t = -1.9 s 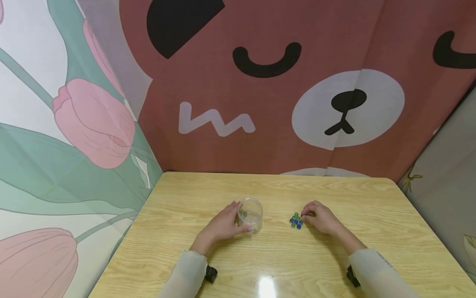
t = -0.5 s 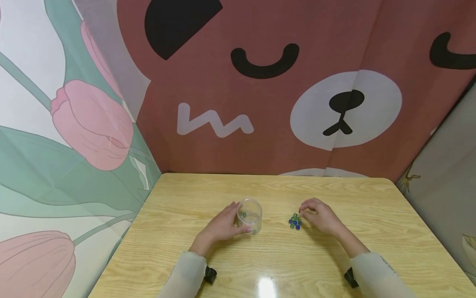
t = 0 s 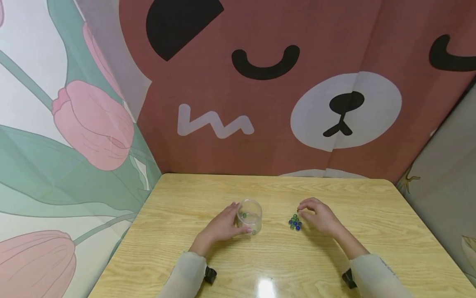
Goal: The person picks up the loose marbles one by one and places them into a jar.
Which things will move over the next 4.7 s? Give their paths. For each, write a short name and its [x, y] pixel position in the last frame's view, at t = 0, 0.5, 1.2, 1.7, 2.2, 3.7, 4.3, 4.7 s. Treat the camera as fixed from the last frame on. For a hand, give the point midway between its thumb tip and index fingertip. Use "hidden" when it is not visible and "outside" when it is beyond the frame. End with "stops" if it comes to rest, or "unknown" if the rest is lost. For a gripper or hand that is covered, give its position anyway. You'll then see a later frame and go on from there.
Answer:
dark glass marble: [298, 211] [296, 210] [290, 206] [284, 204] [279, 204] [265, 206] [259, 205] [257, 206]
right hand: [301, 212] [299, 211] [293, 208] [287, 207] [281, 207] [266, 207] [260, 208] [258, 208]

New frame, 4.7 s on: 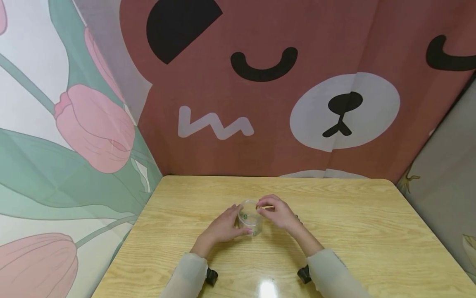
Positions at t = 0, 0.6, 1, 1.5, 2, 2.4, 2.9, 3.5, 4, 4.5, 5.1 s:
right hand: [259, 209] [256, 209] [255, 210] [256, 211] [256, 211] [256, 209] [268, 205] [283, 207] [293, 210] [301, 218] [303, 226]

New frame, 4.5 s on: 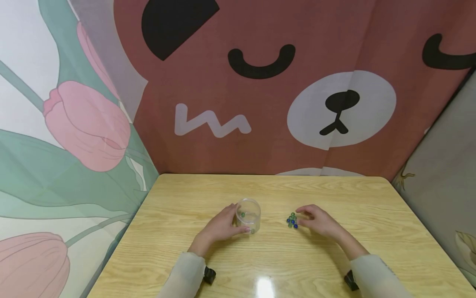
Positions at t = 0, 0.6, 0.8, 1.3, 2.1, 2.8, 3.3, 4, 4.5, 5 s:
blue glass marble: [297, 222] [297, 222] [297, 222] [297, 222] [298, 221] [299, 218] [298, 216] [296, 210] [288, 207] [280, 205]
right hand: [298, 217] [300, 224] [300, 224] [299, 224] [299, 223] [301, 222] [300, 218] [298, 212] [289, 209] [281, 207]

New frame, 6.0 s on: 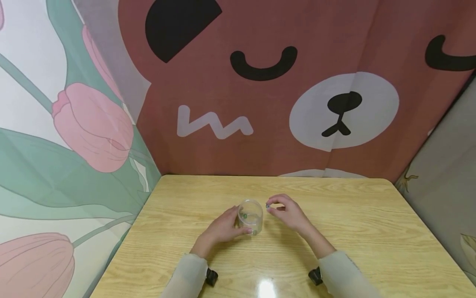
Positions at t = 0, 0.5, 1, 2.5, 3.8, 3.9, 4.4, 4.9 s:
blue glass marble: [269, 206] [261, 208] [258, 209] hidden hidden hidden hidden hidden
right hand: [269, 207] [262, 209] [258, 210] [257, 211] [287, 204] [290, 204] [297, 208] [298, 210]

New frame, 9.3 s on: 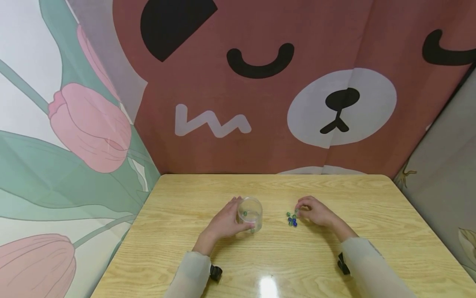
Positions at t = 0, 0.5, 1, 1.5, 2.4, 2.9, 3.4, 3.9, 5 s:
pale green glass marble: [297, 210] [297, 210] [295, 207] [287, 202] [272, 199] [262, 201] [256, 204] [255, 206] hidden
green glass marble: [288, 214] [288, 211] [289, 207] hidden hidden [289, 187] [290, 180] [293, 175] [295, 174]
right hand: [299, 212] [299, 210] [297, 207] [288, 203] [273, 200] [263, 201] [258, 205] stops

